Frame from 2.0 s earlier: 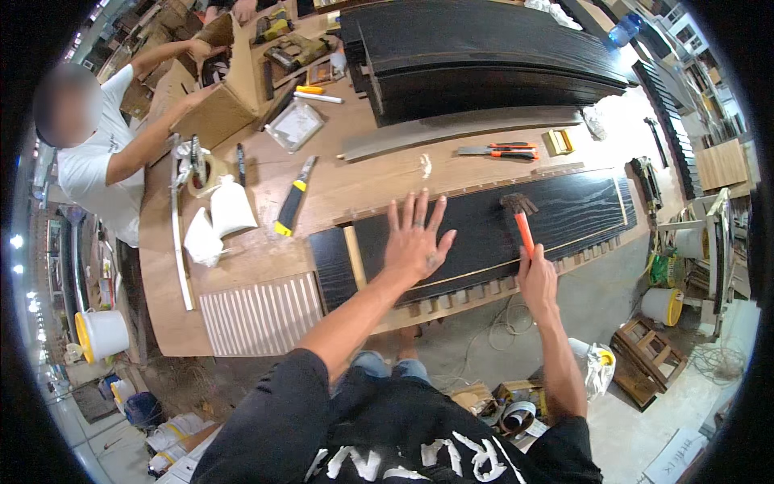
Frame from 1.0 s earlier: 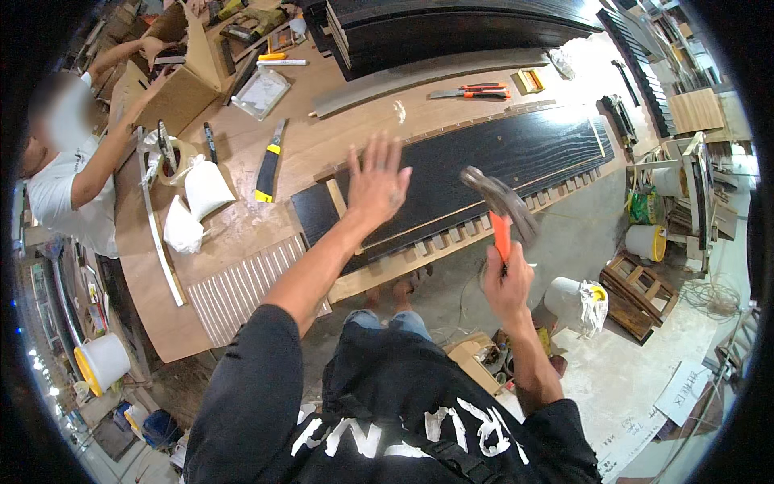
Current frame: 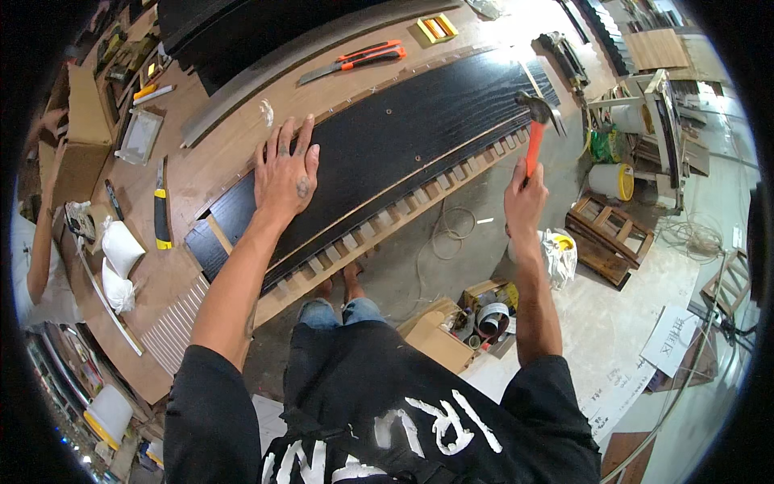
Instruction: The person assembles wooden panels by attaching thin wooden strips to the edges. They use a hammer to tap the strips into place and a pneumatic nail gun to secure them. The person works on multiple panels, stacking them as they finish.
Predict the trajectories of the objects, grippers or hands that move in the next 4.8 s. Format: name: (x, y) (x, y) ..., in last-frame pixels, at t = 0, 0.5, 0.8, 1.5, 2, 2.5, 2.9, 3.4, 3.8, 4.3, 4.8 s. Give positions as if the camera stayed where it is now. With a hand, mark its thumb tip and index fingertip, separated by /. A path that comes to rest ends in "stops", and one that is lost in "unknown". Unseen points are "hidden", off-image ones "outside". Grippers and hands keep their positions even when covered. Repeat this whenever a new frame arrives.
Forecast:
claw hammer with orange and black handle: (533, 151) (550, 137) (561, 191) (325, 285) (309, 303) (364, 273) (356, 239) (416, 213) (453, 217) (480, 199) (512, 162)
left hand: (311, 148)/(307, 117) (305, 145)/(303, 113) (305, 148)/(299, 116) (309, 140)/(300, 107) (313, 137)/(304, 106) (381, 105)/(374, 71) (423, 75)/(417, 46) (430, 72)/(426, 45) (430, 73)/(425, 46) (425, 79)/(424, 52) (424, 92)/(423, 61)
right hand: (511, 159)/(515, 168) (544, 145)/(539, 157) (565, 173)/(544, 182) (320, 273)/(292, 298) (303, 285)/(273, 301) (362, 257)/(327, 279) (348, 223)/(324, 251) (413, 193)/(389, 214) (453, 192)/(430, 201) (479, 178)/(455, 185) (496, 142)/(481, 162)

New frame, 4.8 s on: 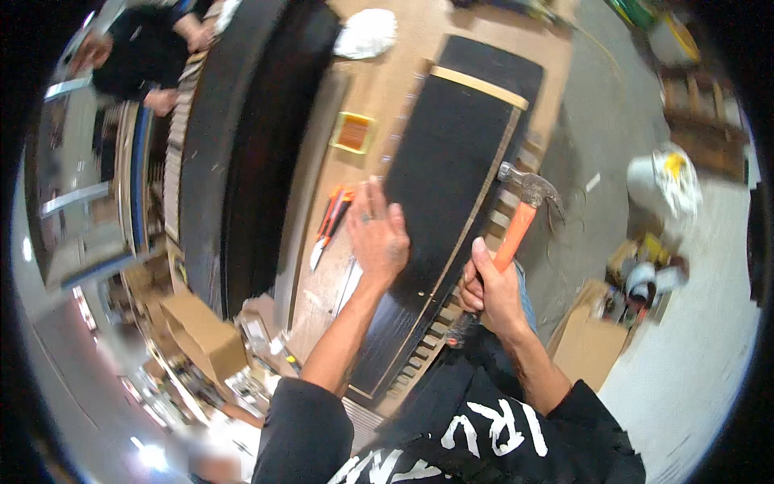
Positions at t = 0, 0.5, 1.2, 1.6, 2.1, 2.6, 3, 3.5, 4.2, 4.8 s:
claw hammer with orange and black handle: (510, 242) (301, 223) stops
yellow pneumatic nail gun: (514, 7) (514, 7) (514, 7) (514, 7) outside outside outside outside (524, 3) outside
left hand: (396, 207)/(371, 179) (400, 202)/(389, 192) (390, 337)/(369, 340) (388, 332)/(366, 336) (461, 148)/(428, 141) (527, 9)/outside (531, 78)/(475, 44) (610, 148)/(571, 95) (358, 128)/(346, 144) (352, 142)/(341, 151)
right hand: (476, 238)/(470, 274) (305, 208)/(298, 204) (516, 200)/(455, 189) (508, 201)/(446, 187) (482, 7)/outside outside outside outside outside/(555, 12) outside

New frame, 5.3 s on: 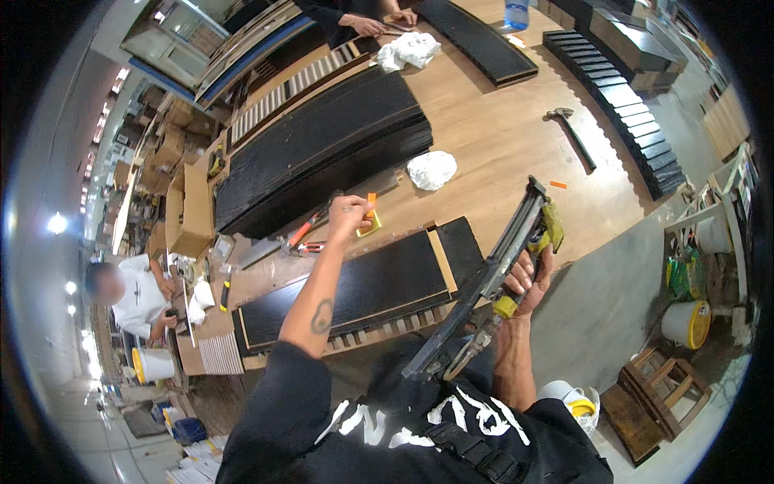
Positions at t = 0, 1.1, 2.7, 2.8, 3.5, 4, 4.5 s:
yellow pneumatic nail gun: (525, 242) (511, 253) (522, 218) (524, 216) (436, 295) (435, 259) (413, 226)
orange strip of nails: (371, 201) (457, 258) (435, 191) (437, 189) hidden hidden hidden
left hand: (371, 204)/(370, 205) (468, 254)/(449, 264) (217, 306)/(274, 275) (220, 314)/(273, 281) (345, 256)/(419, 251) (397, 284)/(390, 266) (391, 290)/(388, 262)
right hand: (553, 250)/(531, 260) (532, 259)/(485, 241) (538, 247)/(483, 227) (541, 249)/(486, 226) (500, 349)/(500, 278) (465, 291)/(472, 256) (430, 251)/(445, 224)

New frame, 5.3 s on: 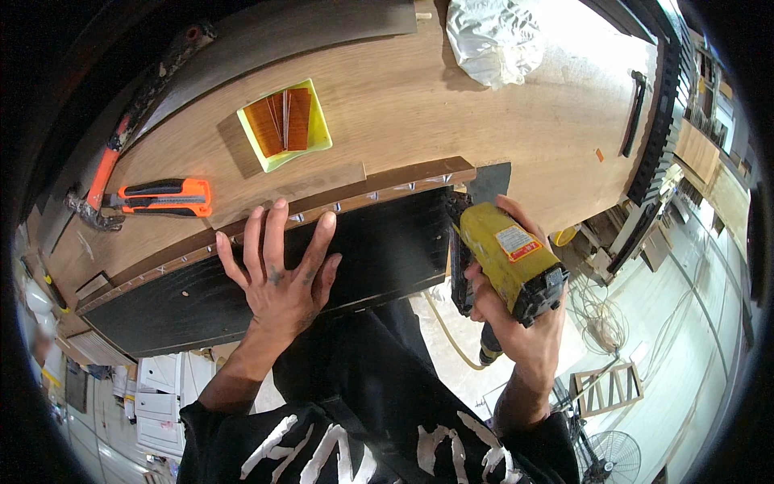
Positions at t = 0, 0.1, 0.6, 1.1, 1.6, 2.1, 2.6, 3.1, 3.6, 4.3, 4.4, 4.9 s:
yellow pneumatic nail gun: (502, 260) (500, 259) (471, 275) (438, 289) (403, 301) (374, 309) (353, 315) (319, 324) (285, 330) (332, 347) (329, 358) (257, 340)
right hand: (478, 292)/(500, 207) (475, 295)/(496, 209) (449, 312)/(466, 222) (410, 328)/(434, 230) (381, 339)/(400, 237) (354, 345)/(372, 246) (332, 348)/(350, 251) (307, 354)/(313, 260) (281, 361)/(276, 269) (308, 369)/(322, 295) (308, 375)/(320, 308) (243, 367)/(256, 290)

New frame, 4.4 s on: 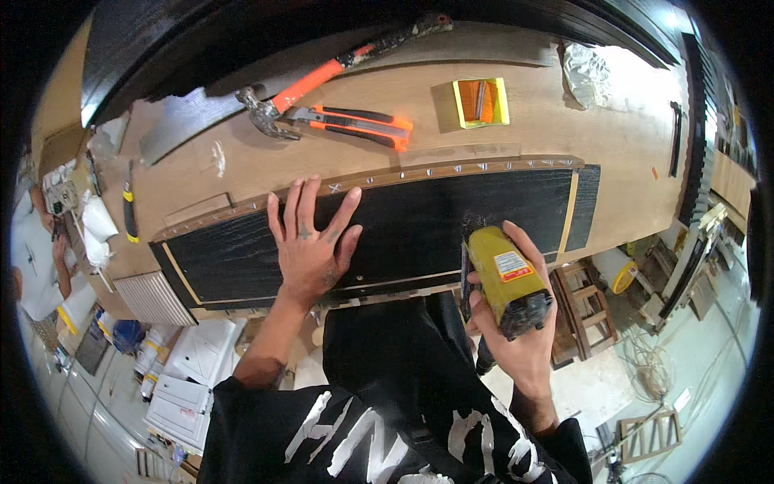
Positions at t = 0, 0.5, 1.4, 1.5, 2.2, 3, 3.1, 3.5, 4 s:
yellow pneumatic nail gun: (502, 276) (440, 254) (428, 252) (417, 258) (378, 262) (327, 270) (325, 271) (326, 273) (297, 276)
left hand: (354, 227)/(358, 193) (353, 242)/(361, 202) (355, 244)/(360, 202) (357, 246)/(362, 203) (295, 255)/(296, 220) (282, 257)/(279, 220) stops
right hand: (476, 298)/(502, 229) (414, 284)/(446, 212) (400, 280)/(434, 209) (391, 285)/(425, 212) (357, 292)/(386, 220) (306, 296)/(339, 227) (304, 297)/(337, 228) (297, 299)/(337, 230) (278, 300)/(309, 233)

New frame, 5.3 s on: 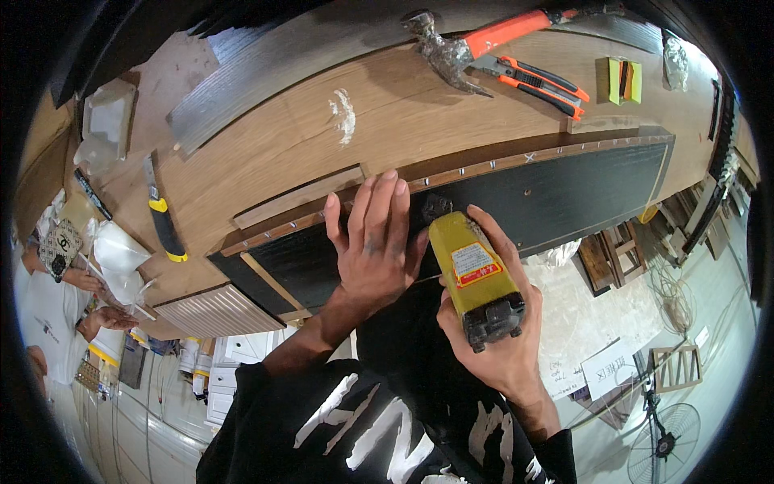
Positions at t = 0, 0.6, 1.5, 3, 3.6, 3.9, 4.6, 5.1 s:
yellow pneumatic nail gun: (472, 272) (532, 322) (432, 309) (427, 291) (416, 292) (399, 296) (380, 303) (355, 311)
left hand: (421, 229)/(400, 182) (295, 240)/(239, 211) (287, 255)/(247, 216) (285, 268)/(245, 225) stops
right hand: (447, 301)/(471, 214) (509, 346)/(556, 288) (407, 327)/(437, 277) (398, 317)/(435, 246) (379, 323)/(421, 253) (364, 329)/(404, 256) (347, 331)/(385, 259) (325, 334)/(361, 263)

